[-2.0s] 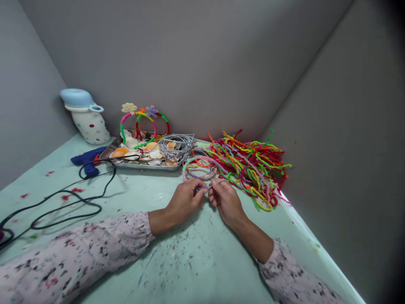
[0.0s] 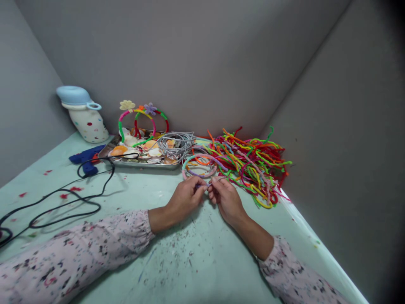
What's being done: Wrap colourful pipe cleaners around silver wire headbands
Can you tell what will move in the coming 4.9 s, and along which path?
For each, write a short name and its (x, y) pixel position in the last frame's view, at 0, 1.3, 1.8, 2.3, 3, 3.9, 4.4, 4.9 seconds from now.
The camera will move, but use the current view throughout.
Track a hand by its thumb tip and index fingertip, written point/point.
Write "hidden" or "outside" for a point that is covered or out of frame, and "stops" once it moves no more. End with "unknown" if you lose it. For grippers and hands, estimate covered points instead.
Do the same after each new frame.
pastel pipe-cleaner-wrapped headband: (201, 168) (202, 167) (205, 170) (212, 175) (208, 166) (212, 165) (211, 163) (214, 162)
left hand: (206, 187)/(207, 191) (206, 186)/(207, 191) (206, 185)/(211, 177) (192, 170)/(190, 170) (191, 167)/(185, 163) (202, 176)/(202, 171) (196, 169)/(197, 165) (206, 180)/(205, 174)
right hand: (213, 178)/(211, 187) (211, 179)/(208, 188) (217, 175)/(214, 185) (221, 178)/(219, 181) (230, 176)/(217, 182) (233, 170)/(223, 179) (227, 170)/(217, 181) (231, 170)/(219, 177)

